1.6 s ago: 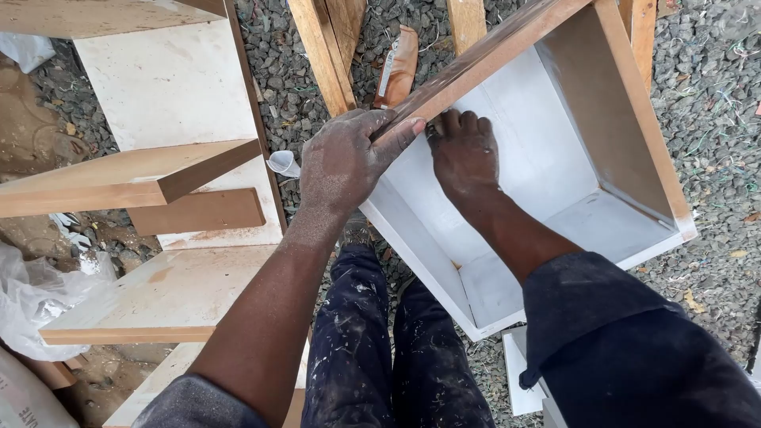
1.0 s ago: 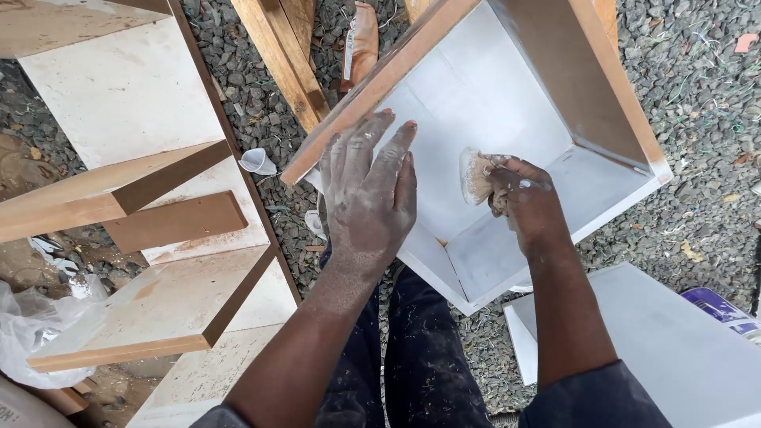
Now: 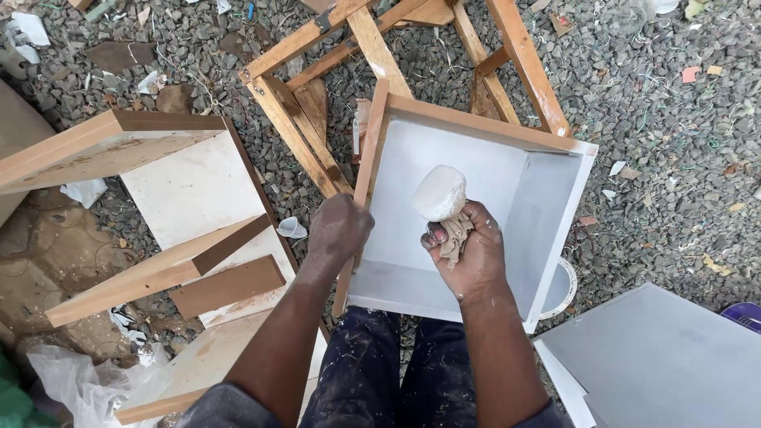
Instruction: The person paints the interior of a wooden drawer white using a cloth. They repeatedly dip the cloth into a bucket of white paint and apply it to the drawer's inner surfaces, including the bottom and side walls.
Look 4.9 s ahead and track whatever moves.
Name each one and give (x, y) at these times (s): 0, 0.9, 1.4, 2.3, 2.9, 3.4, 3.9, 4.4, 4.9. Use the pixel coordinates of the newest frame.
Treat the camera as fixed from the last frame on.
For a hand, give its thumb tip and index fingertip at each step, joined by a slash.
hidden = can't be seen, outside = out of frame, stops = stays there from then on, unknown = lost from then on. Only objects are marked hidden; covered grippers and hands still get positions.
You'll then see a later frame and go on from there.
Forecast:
wooden drawer with white-painted interior: (458, 208) (395, 176) (395, 176) (395, 176) (395, 176) (395, 176) (395, 176) (409, 171) (420, 179)
paint-soaked cloth pad: (442, 204) (538, 266) (535, 281) (526, 280) (525, 287) (546, 293) (532, 255) (448, 205) (393, 171)
left hand: (360, 218)/(359, 216) (497, 282)/(504, 289) (559, 314)/(542, 294) (554, 309)/(529, 293) (543, 320)/(525, 305) (561, 318)/(549, 317) (473, 167)/(477, 189) (334, 157)/(319, 148) (329, 186)/(316, 182)
right hand: (458, 206)/(453, 211) (558, 279)/(556, 255) (535, 281)/(541, 284) (540, 283)/(536, 284) (538, 281)/(528, 285) (563, 283)/(542, 279) (553, 242)/(532, 234) (471, 197)/(464, 181) (413, 162)/(411, 156)

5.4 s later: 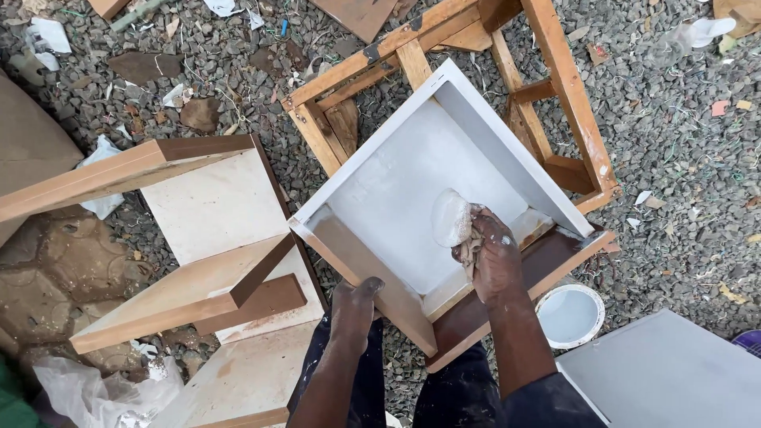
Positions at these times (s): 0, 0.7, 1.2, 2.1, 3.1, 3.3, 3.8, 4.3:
paint-soaked cloth pad: (454, 224) (430, 123) (466, 142) (441, 127) (494, 194) (465, 241) (490, 251) (584, 323)
left hand: (374, 283)/(365, 282) (423, 221)/(434, 227) (426, 226)/(434, 234) (421, 219)/(435, 223) (408, 214)/(420, 217) (396, 212)/(407, 211) (455, 261)/(462, 281) (580, 341)/(577, 341)
right hand: (478, 218)/(470, 214) (431, 131)/(428, 126) (449, 165)/(448, 156) (438, 139)/(441, 140) (486, 208)/(490, 203) (464, 248)/(468, 249) (502, 244)/(492, 232) (604, 325)/(597, 318)

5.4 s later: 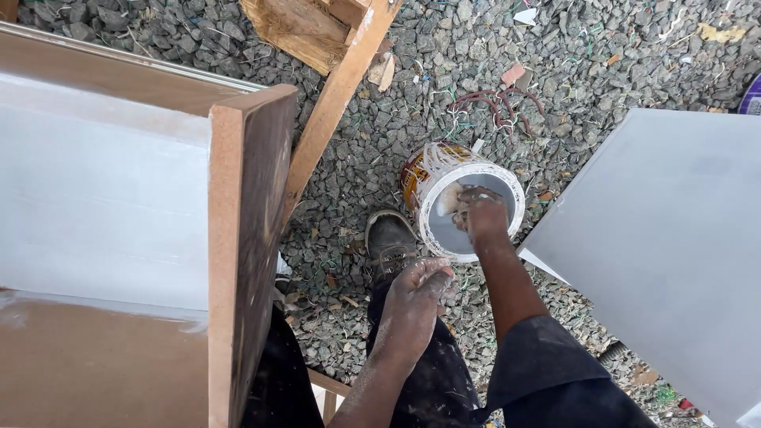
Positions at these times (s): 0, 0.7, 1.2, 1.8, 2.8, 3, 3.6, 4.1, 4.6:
paint-soaked cloth pad: (453, 201) (461, 219) (463, 227) (469, 219) (462, 224) (490, 241) (6, 384) (94, 299) (126, 282)
left hand: (447, 267)/(448, 262) (427, 282)/(434, 275) (414, 283)/(422, 278) (409, 284)/(420, 278) (407, 286)/(417, 281) (430, 330)/(448, 332) outside outside outside
right hand: (469, 202)/(461, 194) (467, 202)/(458, 206) (470, 207)/(462, 213) (482, 218)/(457, 221) (469, 203)/(467, 218) (517, 228)/(479, 226) outside/(42, 334) (80, 285)/(105, 278) (109, 261)/(113, 256)

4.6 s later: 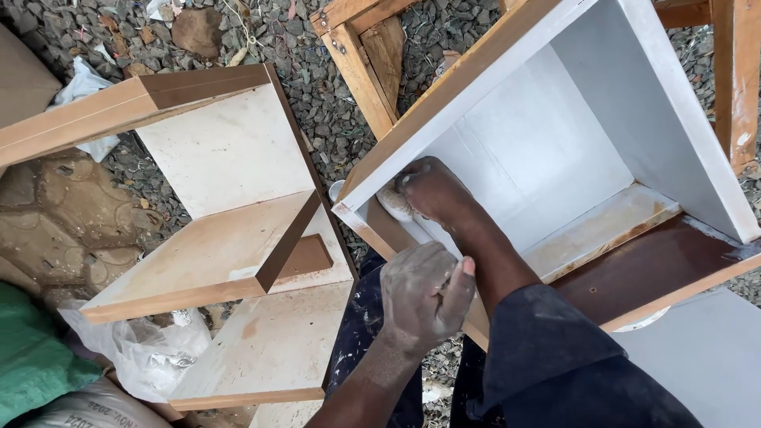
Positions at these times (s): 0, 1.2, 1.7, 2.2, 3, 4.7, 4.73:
paint-soaked cloth pad: (398, 202) (423, 204) (440, 242) (387, 201) (385, 204) (436, 280) (432, 277)
left hand: (457, 267)/(442, 287) (378, 240)/(391, 232) (381, 238)/(402, 235) (385, 239)/(404, 232) (383, 236)/(404, 231) (388, 249)/(395, 223) (390, 248)/(396, 221)
right hand: (404, 182)/(397, 177) (429, 204)/(409, 196) (440, 230)/(443, 236) (399, 193)/(391, 200) (405, 207)/(383, 196) (435, 284)/(441, 272) (439, 297)/(446, 287)

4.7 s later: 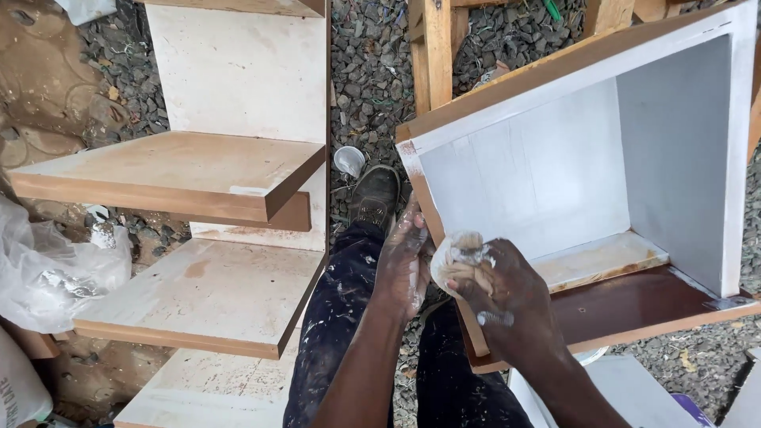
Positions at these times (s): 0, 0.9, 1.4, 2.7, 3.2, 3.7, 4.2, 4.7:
wooden drawer with white-painted interior: (577, 196) (571, 202) (578, 213) (589, 215) (583, 205) (564, 228) stops
paint-soaked cloth pad: (461, 264) (475, 267) (436, 207) (453, 212) (476, 209) (609, 368) (570, 344) (555, 321)
left hand: (432, 221)/(430, 203) (427, 216)/(428, 194) (441, 215)/(433, 196) (447, 229)/(440, 206) (447, 240)/(440, 228) (655, 401)/(615, 416) (605, 427)/(580, 385) (595, 412)/(566, 381)
right hand: (464, 285)/(472, 279) (486, 319)/(489, 290) (436, 241)/(457, 233) (455, 247)/(466, 234) (483, 231)/(476, 231) (642, 382)/(647, 349) (574, 339)/(573, 334) (555, 329)/(556, 318)

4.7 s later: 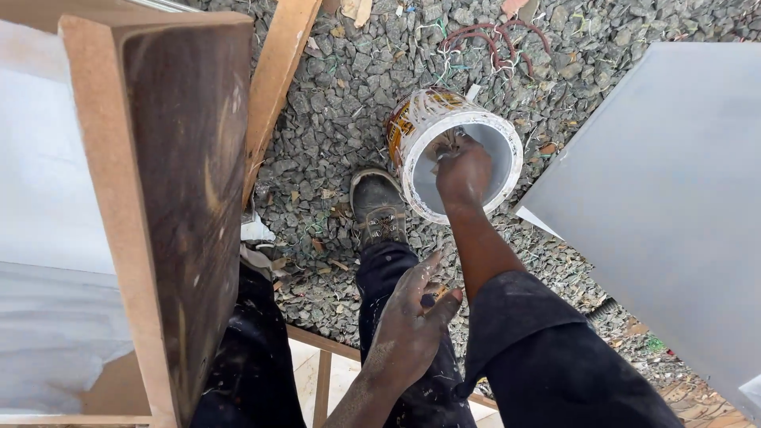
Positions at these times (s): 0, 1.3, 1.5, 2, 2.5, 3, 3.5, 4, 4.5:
wooden drawer with white-painted interior: (77, 220) (77, 220) (77, 220) (77, 220) (32, 165) outside outside outside outside
paint-soaked cloth pad: (447, 149) (443, 183) (455, 192) outside (62, 304) (41, 345) (97, 315) (44, 353) outside
left hand: (458, 287)/(441, 252) (396, 321)/(410, 287) (358, 392)/(395, 354) outside (44, 380)/(106, 339) outside/(75, 326) outside/(70, 347) outside/(90, 330) outside/(98, 326)
right hand: (452, 159)/(446, 143) (462, 184)/(459, 177) (479, 176)/(453, 179) outside (79, 309)/(91, 294) (46, 348)/(50, 348) (92, 289)/(79, 304) (10, 324)/(30, 320) outside

